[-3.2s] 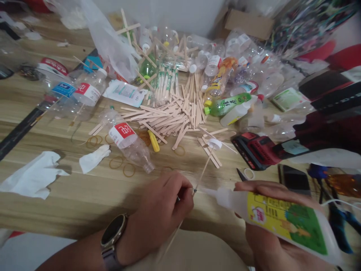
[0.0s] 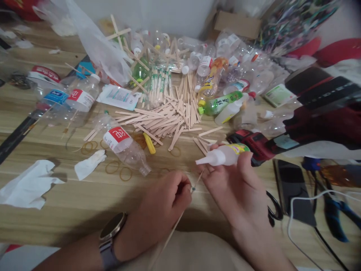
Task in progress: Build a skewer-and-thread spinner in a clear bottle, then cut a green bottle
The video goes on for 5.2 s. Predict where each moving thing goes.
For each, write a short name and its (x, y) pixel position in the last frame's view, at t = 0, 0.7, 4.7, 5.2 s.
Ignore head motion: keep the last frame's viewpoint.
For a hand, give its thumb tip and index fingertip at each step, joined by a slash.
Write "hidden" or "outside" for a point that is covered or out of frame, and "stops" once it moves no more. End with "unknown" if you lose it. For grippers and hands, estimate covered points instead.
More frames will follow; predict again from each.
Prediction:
white glue bottle with yellow-green label: (227, 155) (248, 159) hidden hidden
left hand: (185, 185)/(186, 193) (190, 178)/(188, 187) (177, 199)/(183, 211) (177, 200)/(183, 211)
right hand: (249, 152)/(223, 146) (290, 159)/(250, 142) unknown

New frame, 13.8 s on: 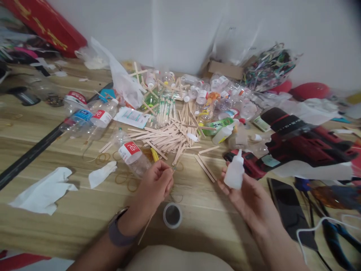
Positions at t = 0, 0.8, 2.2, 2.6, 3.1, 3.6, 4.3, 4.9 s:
white glue bottle with yellow-green label: (235, 171) (221, 155) stops
skewer spinner with white cap and crossed sticks: (174, 166) (171, 172) (173, 175) (174, 173) (177, 172) (179, 173) (178, 177) (191, 187)
right hand: (238, 170)/(229, 166) (218, 162)/(226, 157) (160, 228)/(174, 236) (160, 232)/(172, 233) (162, 228)/(169, 234) (165, 228)/(173, 235) (162, 233)/(171, 237) (197, 174)/(206, 179)

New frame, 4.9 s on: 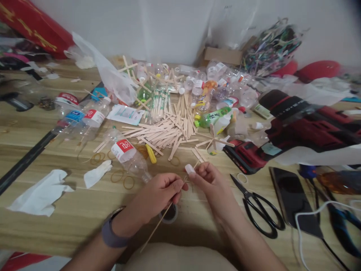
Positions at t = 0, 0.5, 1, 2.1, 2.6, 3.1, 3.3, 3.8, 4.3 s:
skewer spinner with white cap and crossed sticks: (185, 181) (189, 181) (194, 188) (196, 188) (195, 199) (199, 203) (198, 203) (192, 192) (190, 193)
left hand: (186, 180)/(183, 194) (187, 185)/(186, 198) (183, 180)/(186, 189) (189, 194)/(189, 205) (188, 208)/(188, 220) (193, 213)/(193, 216) (193, 213)/(196, 210) (184, 203)/(189, 198) (184, 202)/(186, 199)
right hand: (190, 168)/(201, 172) (200, 174)/(194, 181) (200, 174)/(200, 185) (208, 200)/(200, 200) (196, 190)/(191, 200) (192, 193)/(189, 204) (191, 194)/(188, 204) (210, 192)/(205, 195) (191, 203)/(193, 211)

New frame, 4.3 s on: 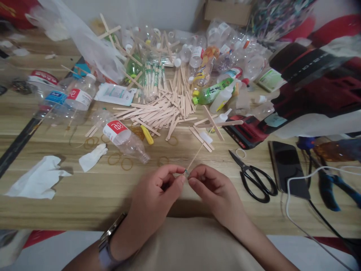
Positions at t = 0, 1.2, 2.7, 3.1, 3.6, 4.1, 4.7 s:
skewer spinner with white cap and crossed sticks: (188, 169) (192, 176) (186, 168) (188, 170) (188, 170) (191, 172) (191, 174)
left hand: (182, 177)/(185, 175) (184, 187)/(189, 191) (183, 173)/(184, 172) (184, 175)/(185, 173) (185, 176)/(187, 174) (187, 175)/(188, 175) (189, 176)/(191, 176)
right hand: (189, 178)/(191, 185) (197, 170)/(192, 181) (186, 174)/(185, 178) (192, 175)/(186, 180) (193, 180)/(188, 181) (213, 169)/(208, 170) (189, 175)/(194, 180)

